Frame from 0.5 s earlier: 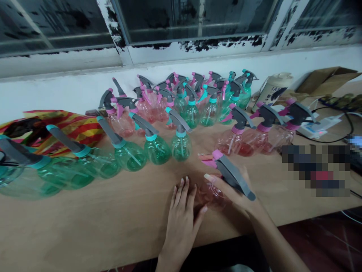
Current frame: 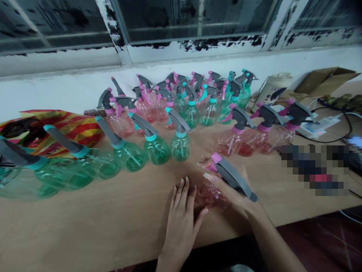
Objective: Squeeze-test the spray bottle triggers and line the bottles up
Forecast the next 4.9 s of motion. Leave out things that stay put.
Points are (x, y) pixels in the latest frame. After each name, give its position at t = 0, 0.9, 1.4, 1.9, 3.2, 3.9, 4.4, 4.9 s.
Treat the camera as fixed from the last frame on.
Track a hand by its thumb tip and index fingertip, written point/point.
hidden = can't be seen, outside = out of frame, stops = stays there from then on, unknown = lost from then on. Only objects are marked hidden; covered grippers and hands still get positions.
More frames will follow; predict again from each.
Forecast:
pink spray bottle with grey head: (221, 185) (220, 185) (218, 185) (221, 186) (206, 137) stops
pink spray bottle with grey head: (234, 134) (234, 134) (234, 134) (234, 134) (233, 135) (237, 141) (210, 191) (220, 202)
left hand: (203, 207)/(196, 186) (202, 207)/(196, 186) (202, 208)/(196, 187) (203, 207)/(197, 186) (200, 205)/(195, 186) (198, 203)/(195, 184) (206, 211)/(189, 182) (217, 221)/(200, 184)
right hand: (206, 176)/(203, 170) (208, 178)/(202, 161) (203, 184)/(200, 165) (210, 197)/(216, 165) (220, 144)/(224, 136) (234, 143)/(241, 139) (208, 207)/(220, 197) (207, 205)/(204, 171)

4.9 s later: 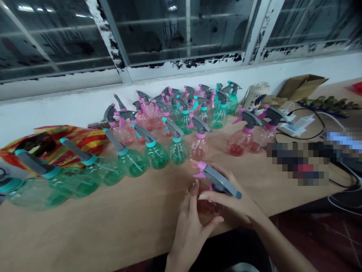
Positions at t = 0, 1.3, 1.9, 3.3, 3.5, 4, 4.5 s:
pink spray bottle with grey head: (212, 192) (210, 185) (210, 185) (211, 187) stops
left hand: (214, 216)/(197, 183) (191, 207)/(187, 186) stops
right hand: (200, 194)/(197, 168) (201, 181)/(201, 184) (201, 181)/(198, 177) (202, 183)/(202, 184) (201, 183)/(201, 182) (201, 180)/(203, 185) (203, 186)/(197, 174)

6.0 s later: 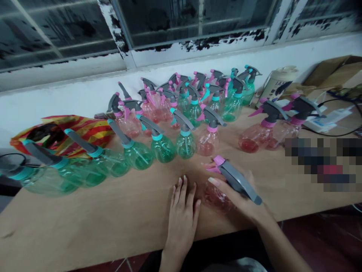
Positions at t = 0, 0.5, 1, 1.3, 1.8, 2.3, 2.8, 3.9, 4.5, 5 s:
pink spray bottle with grey head: (225, 187) (225, 187) (225, 186) (230, 190) (249, 176) (250, 171) (242, 147) (233, 130) stops
pink spray bottle with grey head: (261, 129) (261, 129) (261, 129) (261, 129) (261, 129) (261, 129) (261, 129) (261, 129) (269, 140) (225, 180)
left hand: (196, 200)/(195, 184) (196, 200)/(195, 183) (196, 201)/(195, 183) (196, 200)/(195, 183) (195, 199)/(194, 183) (194, 196)/(194, 182) (191, 197)/(193, 180) (188, 196)/(192, 179) (198, 195)/(197, 174) (207, 209)/(194, 182)
right hand: (211, 181)/(207, 169) (212, 181)/(209, 167) (211, 179)/(208, 169) (213, 177)/(222, 186) (232, 173)/(236, 164) (243, 184)/(254, 159) (240, 154)/(248, 145) (270, 130)/(279, 125) (266, 141)/(277, 137) (217, 191)/(231, 181)

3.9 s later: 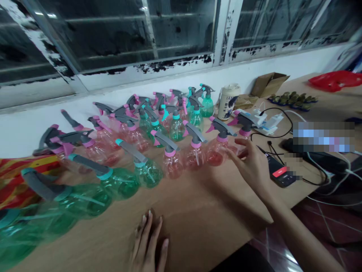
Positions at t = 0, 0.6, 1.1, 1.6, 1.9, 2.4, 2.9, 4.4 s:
pink spray bottle with grey head: (219, 144) (227, 159) (186, 223) (167, 248) (171, 247) (170, 238) stops
left hand: (158, 242)/(159, 220) (167, 239)/(161, 214) (178, 257)/(158, 227) (176, 270)/(153, 234) (182, 264)/(158, 231) (156, 256)/(146, 231) (157, 252)/(148, 228) (158, 249)/(149, 227)
right hand: (225, 150)/(234, 142) (224, 161)/(235, 153) (174, 245)/(194, 219) outside/(156, 218) (140, 264)/(138, 236) (157, 228)/(160, 224) (160, 225)/(151, 214) (155, 234)/(155, 212)

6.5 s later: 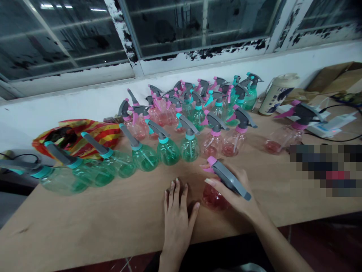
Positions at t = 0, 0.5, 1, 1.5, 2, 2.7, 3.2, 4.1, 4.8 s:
right hand: (205, 180)/(206, 172) (208, 179)/(207, 174) (208, 183)/(206, 167) (203, 183)/(202, 172) (205, 182)/(204, 178) (204, 187)/(205, 170) (204, 186)/(204, 172) (205, 202)/(206, 166) (207, 194)/(209, 169)

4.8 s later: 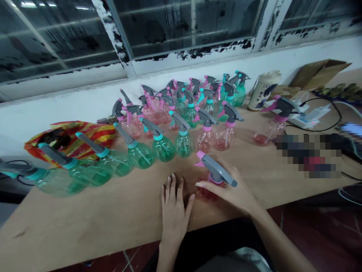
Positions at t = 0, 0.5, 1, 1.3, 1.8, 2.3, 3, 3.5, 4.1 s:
pink spray bottle with grey head: (213, 180) (211, 179) (211, 179) (210, 179) (211, 176) (250, 163) (252, 126) (248, 124) (248, 124)
left hand: (190, 194)/(183, 179) (190, 195)/(183, 179) (190, 195)/(183, 179) (190, 195)/(183, 179) (190, 194)/(183, 178) (210, 192)/(205, 176) (221, 187)/(219, 170) stops
right hand: (199, 183)/(200, 161) (198, 173)/(196, 168) (193, 178)/(195, 165) (194, 191)/(199, 156) (206, 183)/(213, 168) (252, 163)/(254, 159) (253, 123)/(255, 123) (264, 125)/(267, 121) (272, 113)/(273, 119)

